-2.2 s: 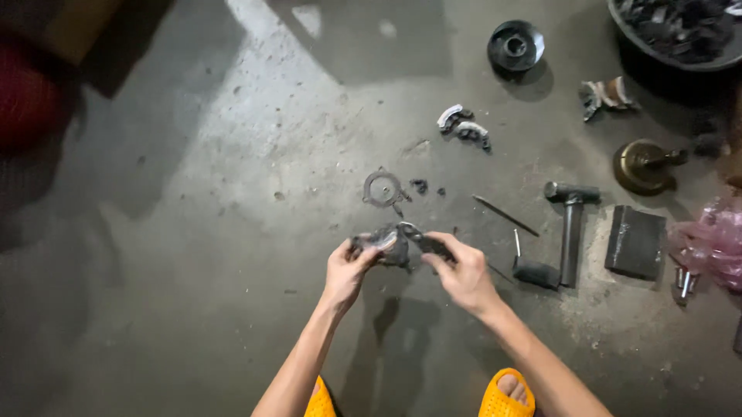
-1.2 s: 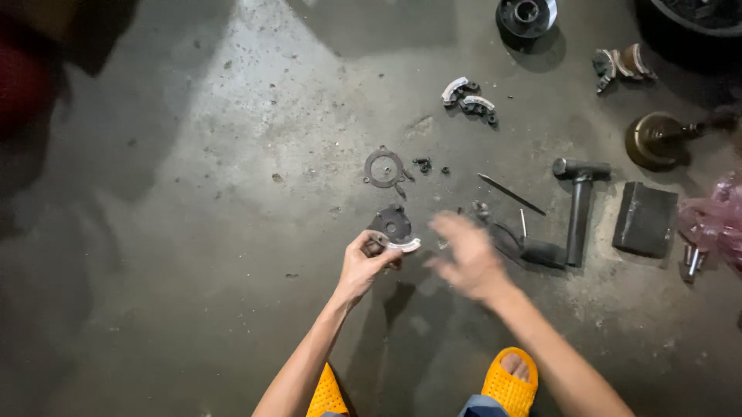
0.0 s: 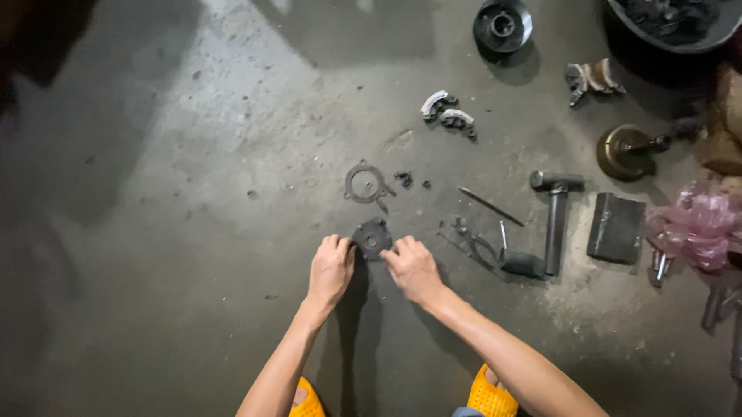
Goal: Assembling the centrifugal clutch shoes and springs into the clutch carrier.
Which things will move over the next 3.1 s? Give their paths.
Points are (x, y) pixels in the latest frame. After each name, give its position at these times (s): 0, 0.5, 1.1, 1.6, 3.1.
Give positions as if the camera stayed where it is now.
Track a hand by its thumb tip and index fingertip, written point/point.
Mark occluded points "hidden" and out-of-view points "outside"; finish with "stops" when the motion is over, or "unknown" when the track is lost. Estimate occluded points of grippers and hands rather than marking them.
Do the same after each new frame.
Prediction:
dark round clutch carrier plate: (372, 240) (373, 255) (367, 247) (367, 247) hidden
curved silver clutch shoe: (459, 119) (441, 120) (389, 282) (381, 281) (383, 280)
curved silver clutch shoe: (436, 104) (436, 104) (436, 104) (436, 104) (416, 197)
left hand: (355, 249)/(350, 245) (367, 241)/(365, 228) (381, 286)/(373, 297) (360, 280)/(349, 278) (381, 226)/(395, 225)
right hand: (385, 259)/(386, 255) (435, 145)/(446, 119) (387, 296)/(390, 268) (391, 276)/(388, 267) (415, 212)/(431, 186)

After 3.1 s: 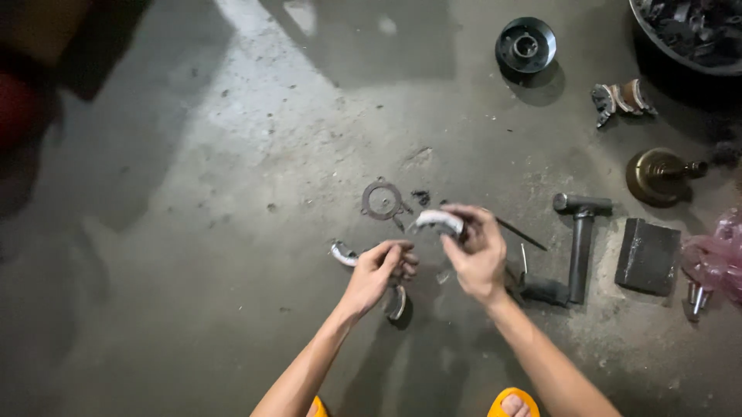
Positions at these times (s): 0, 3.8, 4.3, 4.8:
curved silver clutch shoe: (438, 221) hidden hidden outside

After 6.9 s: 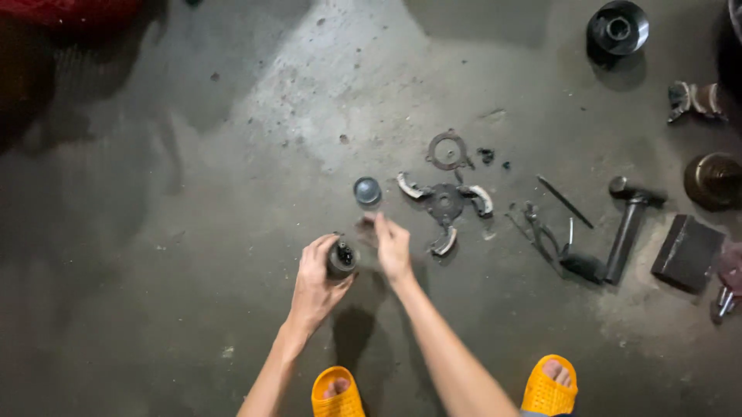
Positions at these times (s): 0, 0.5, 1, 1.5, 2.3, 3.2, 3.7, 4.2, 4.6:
small jar of black parts: (341, 257) (353, 230) (347, 236) (355, 246) (358, 247) (358, 248) (334, 228) stops
handful of small black rubber dampers: hidden hidden (386, 225) (384, 228) (379, 235) hidden hidden (422, 249) (427, 255)
left hand: (352, 279)/(339, 238) (354, 244)/(363, 216) (366, 248)/(343, 216) (373, 260)/(349, 228) (372, 264)/(344, 233) (373, 262)/(343, 234) (398, 261)/(390, 242) (389, 231)/(428, 226) (401, 233)/(434, 232)
right hand: (379, 212)/(366, 214) (372, 204)/(357, 209) (388, 205)/(376, 206) (366, 246)/(366, 246) (380, 210)/(365, 218) (376, 213)/(381, 228) (430, 249)/(417, 239) (455, 237)/(449, 230) (441, 250)/(439, 238)

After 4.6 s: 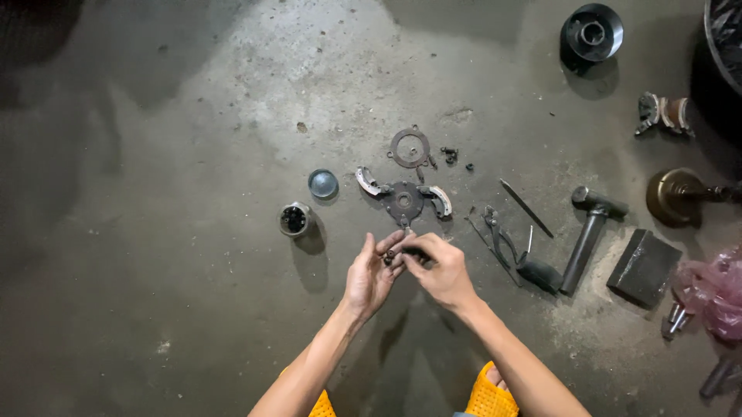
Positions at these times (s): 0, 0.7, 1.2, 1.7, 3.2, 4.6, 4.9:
curved silver clutch shoe: (439, 199) (439, 199) (439, 199) (439, 199) (439, 199) (411, 195) (411, 203)
handful of small black rubber dampers: (388, 258) (372, 246) (385, 245) hidden hidden hidden hidden
left hand: (363, 234)/(399, 233) (368, 248)/(371, 236) (377, 248)/(381, 240) (365, 254)/(369, 244) (372, 256)/(376, 253) (362, 256)/(366, 253) (360, 227)/(348, 201)
right hand: (404, 255)/(403, 243) (420, 211)/(421, 204) (395, 245)/(391, 233) (413, 191)/(414, 190) (392, 212)/(392, 205) (420, 196)/(423, 197) (514, 207)/(525, 198)

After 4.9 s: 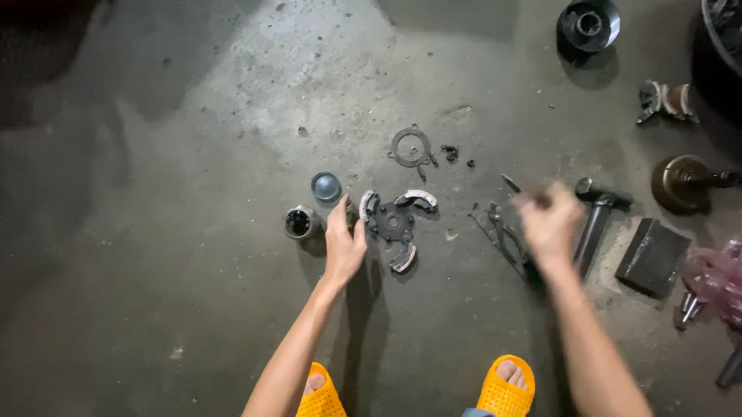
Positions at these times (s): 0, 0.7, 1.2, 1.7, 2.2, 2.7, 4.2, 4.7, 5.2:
dark round clutch carrier plate: (393, 221) (378, 233) (372, 228) (373, 239) (360, 227) (331, 259) (349, 270) (372, 283) (374, 255)
curved silver clutch shoe: (368, 205) (361, 216) (352, 211) (352, 220) (339, 217) (325, 237) (355, 244) (368, 235) (380, 228)
curved silver clutch shoe: (403, 258) (388, 252) (388, 251) (388, 260) (365, 247) hidden (377, 283) (385, 301) (374, 258)
curved silver clutch shoe: (419, 199) (419, 199) (407, 211) (410, 228) (398, 214) (371, 262) hidden (406, 257) (392, 263)
left hand: (362, 225)/(350, 200) (376, 264)/(362, 203) (380, 261)/(360, 206) (375, 268)/(367, 209) (330, 270)/(333, 238) (383, 290)/(363, 202) (399, 305)/(381, 210) (396, 296)/(402, 233) (402, 291)/(393, 204)
right hand: (515, 202)/(525, 194) (420, 218)/(425, 200) (412, 218)/(419, 218) (416, 239)/(420, 238) (372, 258)/(359, 200) (369, 275)/(378, 201) (379, 300)/(385, 213) (415, 249)/(398, 222) (389, 284)/(400, 209)

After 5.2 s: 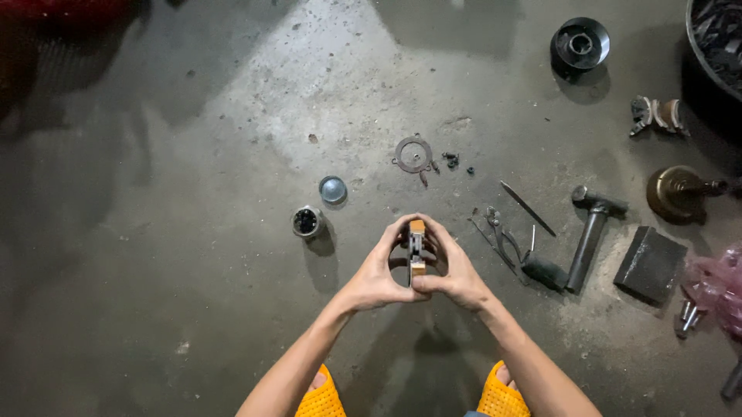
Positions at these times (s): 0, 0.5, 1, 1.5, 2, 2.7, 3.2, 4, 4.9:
dark round clutch carrier plate: (410, 253) (405, 220) (408, 219) (408, 219) (408, 219) (404, 239) (396, 221) (396, 221) (393, 244)
curved silver clutch shoe: (416, 227) (391, 205) (396, 202) (396, 202) (396, 202) (415, 225) (415, 217) (415, 217) hidden
curved silver clutch shoe: (400, 259) (391, 230) (405, 236) (405, 236) (405, 236) (405, 236) (405, 236) (405, 236) (405, 214)
curved silver clutch shoe: (417, 268) (422, 242) (427, 217) (427, 217) (427, 217) (411, 255) (395, 239) (395, 239) hidden
small dark coil spring: (423, 180) (423, 180) (434, 195) (414, 254) (415, 235) hidden hidden hidden hidden
small dark coil spring: (435, 167) (435, 167) (435, 167) (435, 167) (435, 167) (437, 178) (413, 244) (411, 235) hidden
left hand: (427, 295)/(416, 212) (387, 267)/(369, 226) (392, 252)/(392, 234) (406, 265)/(408, 260) (400, 242)/(398, 241) (395, 272)/(400, 221) (407, 257)/(410, 245) (399, 252)/(399, 247) (407, 268)/(380, 223)
right hand: (412, 289)/(420, 218) (384, 251)/(397, 201) (427, 210)/(433, 204) (422, 261)/(419, 254) (425, 233)/(426, 224) (438, 193)/(443, 188) (413, 259)/(411, 253) (420, 245)/(421, 235) (429, 233)/(432, 235)

